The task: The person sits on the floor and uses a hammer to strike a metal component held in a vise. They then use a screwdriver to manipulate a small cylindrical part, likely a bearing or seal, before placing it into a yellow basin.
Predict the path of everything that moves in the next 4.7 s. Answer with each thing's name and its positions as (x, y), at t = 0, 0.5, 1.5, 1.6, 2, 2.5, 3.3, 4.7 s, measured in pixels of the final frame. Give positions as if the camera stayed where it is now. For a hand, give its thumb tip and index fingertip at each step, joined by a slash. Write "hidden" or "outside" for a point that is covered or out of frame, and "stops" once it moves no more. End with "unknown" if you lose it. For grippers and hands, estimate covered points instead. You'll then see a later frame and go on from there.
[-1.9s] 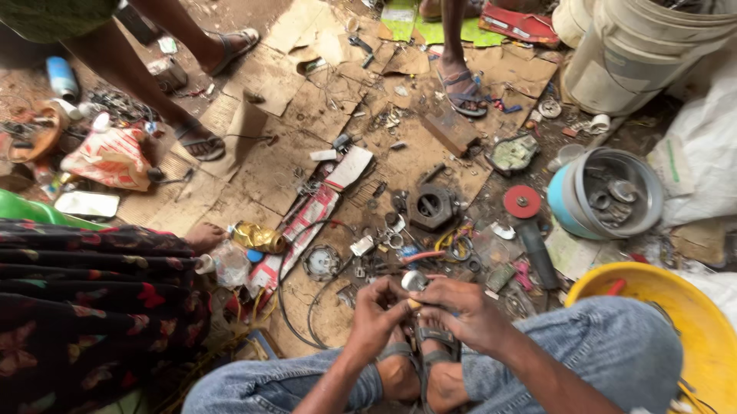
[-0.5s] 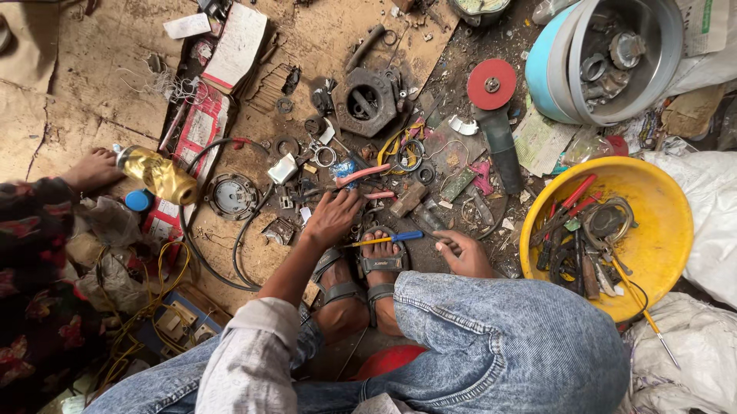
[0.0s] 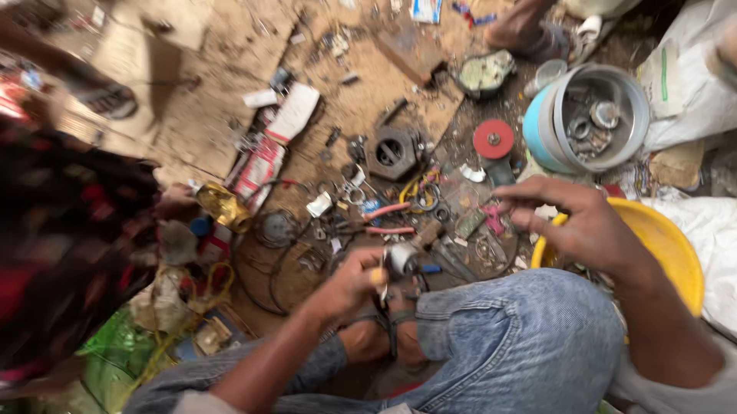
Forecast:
small silver metal housing with flange: (401, 260) (415, 335) (400, 357) (399, 357) (396, 353) (407, 340) (411, 335) (376, 283)
left hand: (385, 277)/(414, 265) (392, 340)/(419, 337) (352, 347)/(393, 336) (350, 345)/(391, 335) (348, 340)/(397, 329) (366, 352)/(404, 318) (397, 350)/(409, 326) (392, 273)/(395, 263)
right hand: (518, 222)/(502, 195) (430, 365)/(418, 325) (424, 359)/(406, 339) (425, 358)/(404, 340) (421, 353)/(400, 341) (430, 344)/(417, 324) (431, 345)/(422, 328) (627, 270)/(656, 182)

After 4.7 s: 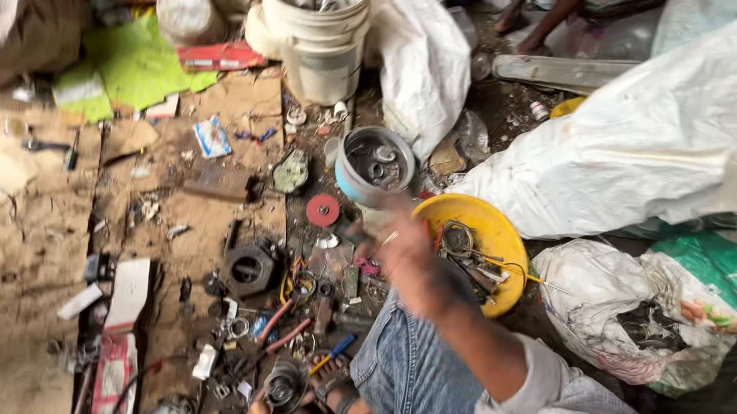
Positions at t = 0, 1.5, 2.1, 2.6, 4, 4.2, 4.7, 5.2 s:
small silver metal housing with flange: (283, 385) (253, 264) (250, 266) (240, 266) (207, 273) (207, 273) (214, 276) (220, 279)
rusty hammer with dark handle: (336, 317) (336, 317) (340, 315) (330, 301) (291, 252) (279, 275) (306, 267) (316, 284)
left hand: (291, 366)/(293, 354) (256, 335)/(250, 329) (258, 292)/(243, 266) (250, 281)/(246, 278) (224, 350)/(207, 341) (216, 353)/(198, 343) (266, 299)/(228, 271) (244, 301)/(235, 298)
right hand: (379, 256)/(372, 196) (310, 273)/(301, 257) (360, 323)/(363, 310) (353, 320)/(353, 311) (302, 273)/(307, 262) (298, 286)/(301, 268) (322, 291)/(333, 300) (332, 304)/(340, 313)

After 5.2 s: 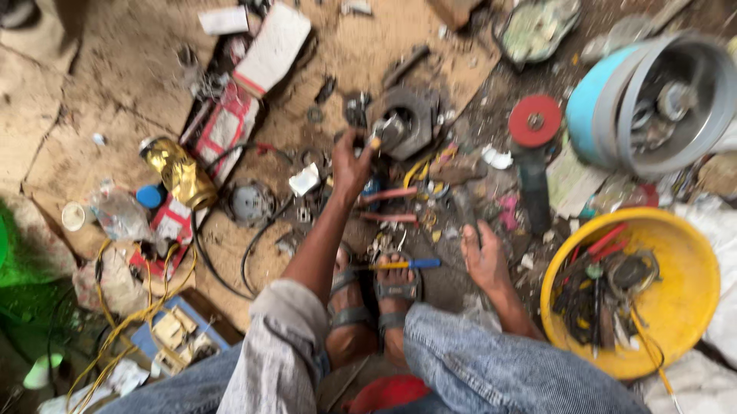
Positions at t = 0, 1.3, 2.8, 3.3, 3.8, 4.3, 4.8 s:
small silver metal housing with flange: (389, 129) hidden (355, 158) (356, 160) (352, 156) (351, 158) (357, 161)
rusty hammer with dark handle: (461, 190) (414, 156) (401, 160) (392, 163) (393, 163) (383, 165) (395, 174)
left hand: (374, 144)/(367, 135) (404, 180)/(363, 125) (382, 176)/(359, 123) (383, 180)/(362, 130) (381, 176)/(360, 130) (377, 174)/(359, 127) (378, 180)/(360, 130)
right hand: (465, 226)/(462, 237) (429, 192)/(435, 193) (422, 197)/(430, 182) (416, 196)/(426, 187) (423, 199)/(433, 173) (412, 188)/(423, 168) (419, 196)/(429, 169)

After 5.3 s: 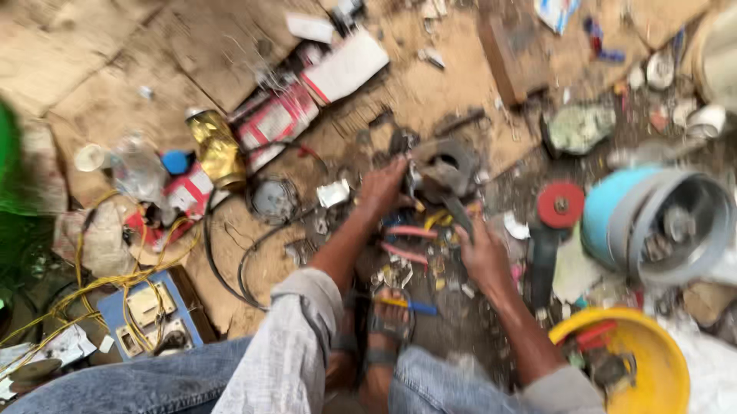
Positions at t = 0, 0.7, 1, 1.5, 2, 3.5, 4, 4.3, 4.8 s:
small silver metal housing with flange: (412, 178) (412, 176) (415, 167) (416, 173) (417, 178) (412, 150) (409, 154) (410, 160) (417, 203)
rusty hammer with dark handle: (447, 190) (512, 216) (458, 184) (454, 194) (474, 188) (458, 157) (472, 168) (515, 195) (456, 271)
left hand: (412, 197)/(407, 141) (411, 197)/(402, 148) (415, 198)/(405, 148) (413, 200)/(406, 151) (415, 209)/(405, 159) (410, 177)/(405, 125) (401, 188)/(402, 147) (411, 184)/(412, 133) (439, 235)/(426, 175)
right hand: (455, 217)/(473, 192) (472, 225)/(476, 213) (467, 229)/(480, 204) (465, 232)/(480, 212) (475, 232)/(488, 231) (463, 207)/(481, 200) (469, 213)/(482, 204) (496, 237)/(500, 231) (459, 302)/(477, 296)

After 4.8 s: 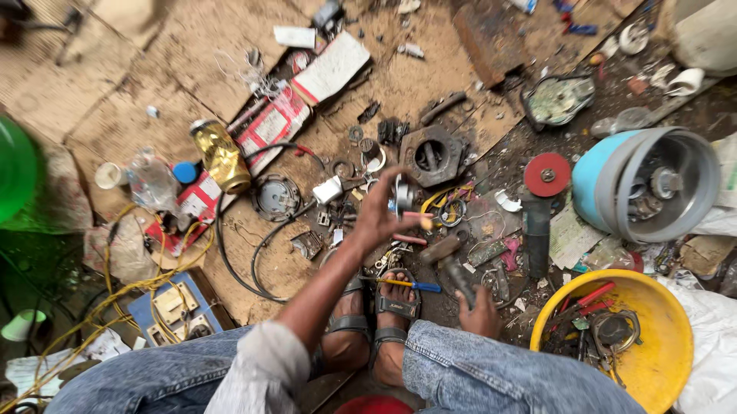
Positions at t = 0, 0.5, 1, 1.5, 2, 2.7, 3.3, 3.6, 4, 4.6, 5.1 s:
small silver metal housing with flange: (402, 197) (459, 349) (427, 397) (422, 403) (422, 402) (408, 375) (402, 371) (400, 364) (396, 397) (392, 366) (433, 354)
left hand: (425, 224)/(407, 170) outside/(494, 306) outside/(443, 374) outside/(425, 382) outside/(428, 385) (385, 334)/(397, 344) (367, 319)/(392, 355) (359, 327)/(393, 348) (352, 378)/(406, 345) (355, 371)/(408, 330) outside/(409, 308)
right hand: (456, 292)/(473, 285) (608, 337)/(622, 286) (464, 405)/(464, 384) (461, 410)/(457, 387) (454, 401)/(452, 381) (422, 400)/(427, 372) (415, 374)/(409, 366) (416, 371)/(412, 354) (420, 382)/(404, 375) (416, 397)/(411, 349) (440, 376)/(435, 326)

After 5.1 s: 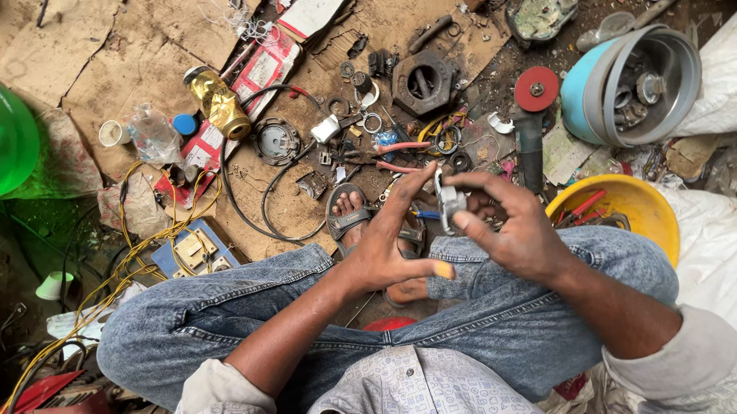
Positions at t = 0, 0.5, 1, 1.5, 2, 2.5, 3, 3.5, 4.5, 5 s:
small silver metal housing with flange: (449, 201) (434, 220) (374, 161) (367, 142) (386, 128) (411, 85) (429, 92) (392, 103) (400, 92) (399, 93)
rusty hammer with dark handle: (446, 183) (446, 183) (446, 183) (446, 183) (446, 183) (446, 183) (446, 183) (446, 183) (446, 183) (452, 102)
pliers with pink handles: (381, 156) (381, 156) (381, 156) (388, 144) (438, 174) (435, 157) (438, 149) (403, 145) (400, 140) (399, 139)
left hand: (445, 274)/(426, 167) (450, 261)/(425, 170) (404, 187)/(370, 134) (360, 135)/(362, 131) (367, 111)/(381, 116) (363, 66)/(405, 74) (401, 77)/(432, 87) (429, 160)/(418, 170) (412, 146)/(382, 139) (410, 141)/(400, 139)
right hand: (456, 221)/(449, 182) (445, 235)/(432, 198) (559, 119)/(546, 96) (412, 153)/(389, 144) (436, 193)/(424, 185) (445, 194)/(421, 181) (444, 182)/(426, 178) (411, 178)/(406, 160) (466, 218)/(476, 203) (471, 146)/(472, 142)

